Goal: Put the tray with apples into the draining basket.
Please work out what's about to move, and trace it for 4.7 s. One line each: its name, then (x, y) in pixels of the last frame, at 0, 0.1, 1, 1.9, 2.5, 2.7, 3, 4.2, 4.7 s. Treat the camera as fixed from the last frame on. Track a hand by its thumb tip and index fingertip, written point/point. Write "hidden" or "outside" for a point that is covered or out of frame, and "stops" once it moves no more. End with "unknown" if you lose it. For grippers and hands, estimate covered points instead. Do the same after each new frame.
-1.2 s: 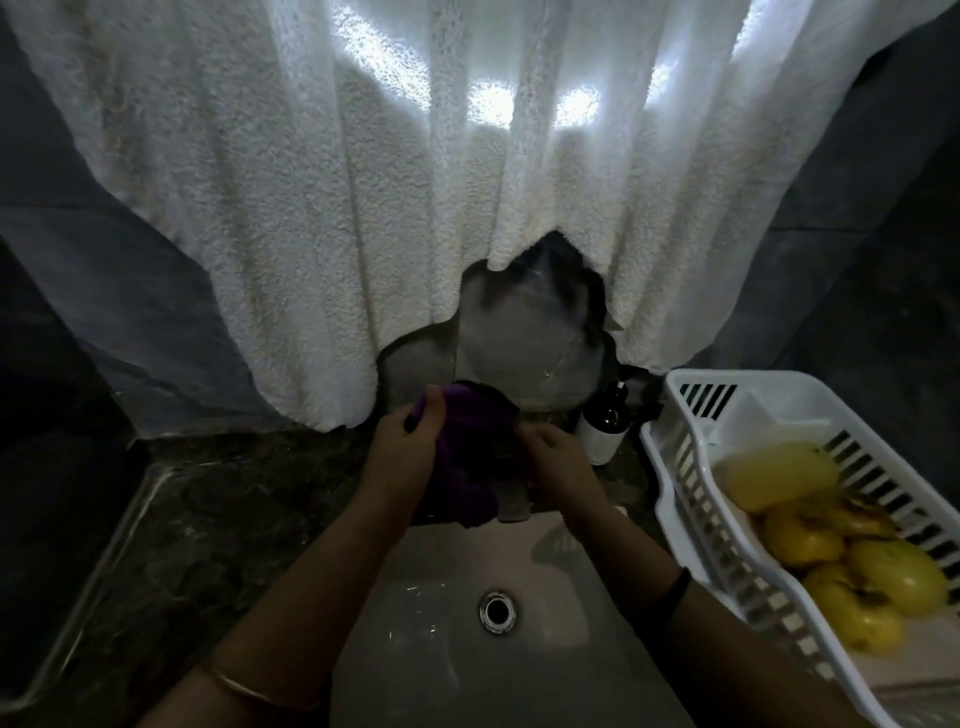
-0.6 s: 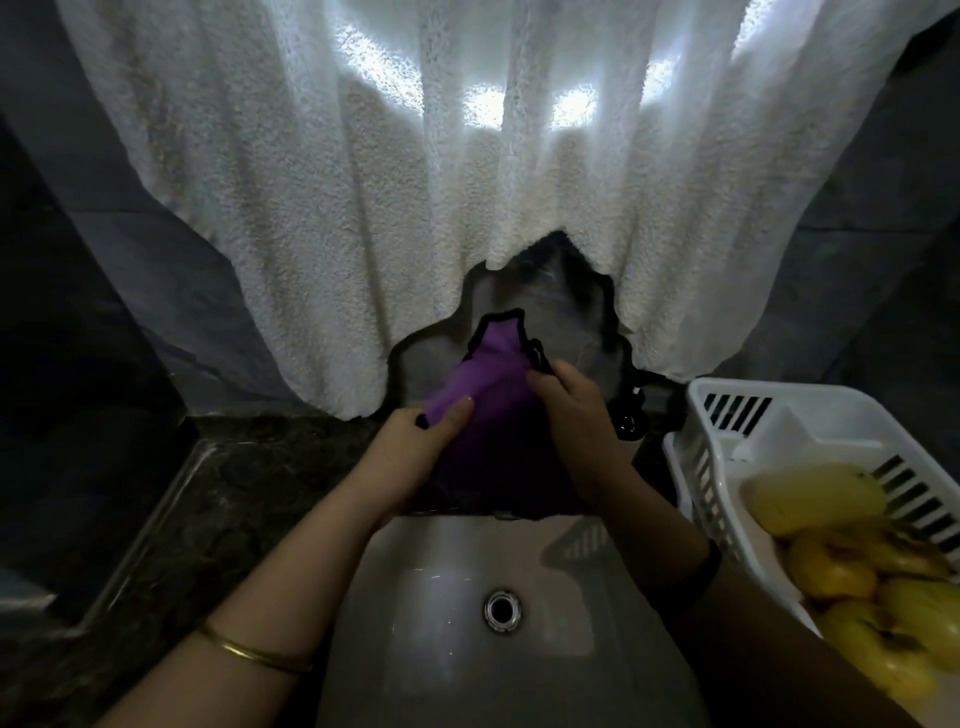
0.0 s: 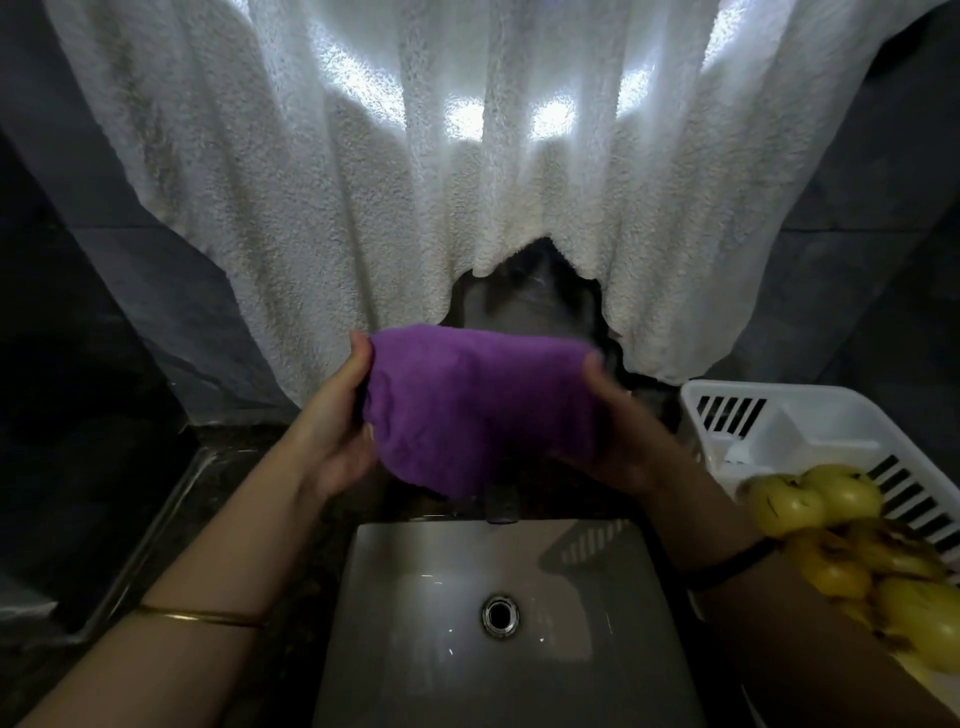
purple cloth with black trim: (477, 405) (469, 428) (509, 429) (468, 440) (488, 443) (496, 423) (497, 436) (588, 407) (769, 427)
left hand: (370, 334)/(437, 352) (405, 348)/(443, 365) (482, 395)/(507, 375) (405, 411)/(405, 418) (437, 432)/(420, 428) (456, 408)/(431, 416) (448, 395)/(429, 419) (584, 409)/(575, 400) (652, 488)/(650, 488)
right hand: (571, 351)/(541, 373) (540, 397)/(520, 404) (603, 332)/(531, 354) (516, 380)/(531, 388) (545, 404)/(548, 403) (560, 372)/(561, 382) (553, 364)/(575, 383) (606, 385)/(568, 410) (795, 396)/(798, 408)

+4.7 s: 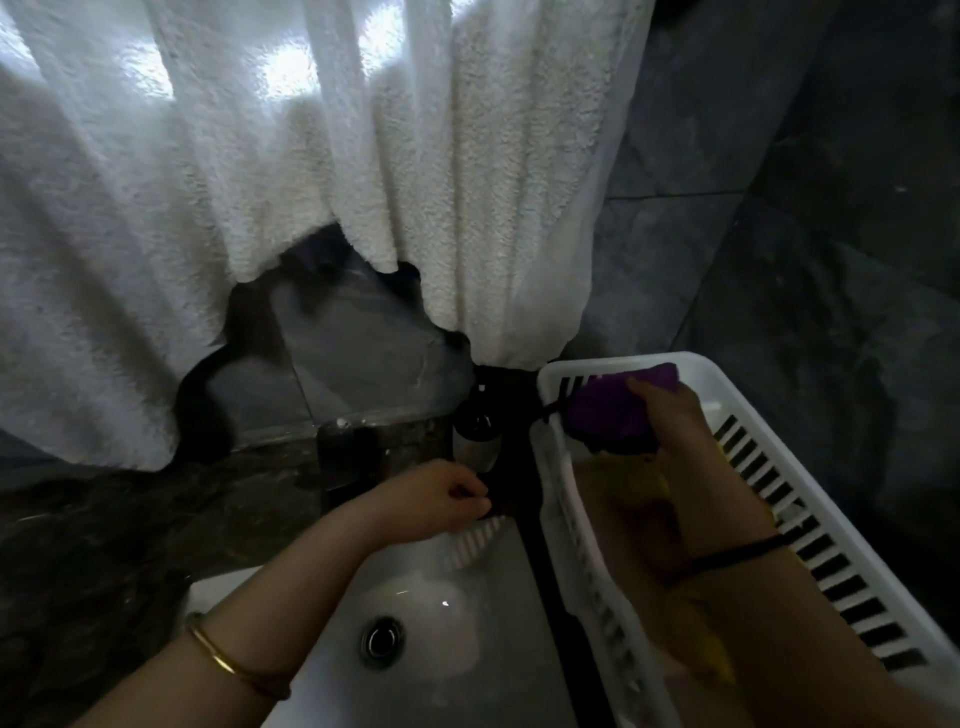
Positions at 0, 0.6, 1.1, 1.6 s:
left hand: (487, 503)/(491, 499) (433, 488)/(432, 487) (436, 488)/(437, 488) (425, 499)/(425, 495)
right hand: (633, 375)/(642, 384) (626, 363)/(633, 374) (591, 412)/(610, 385) (570, 389)/(574, 402)

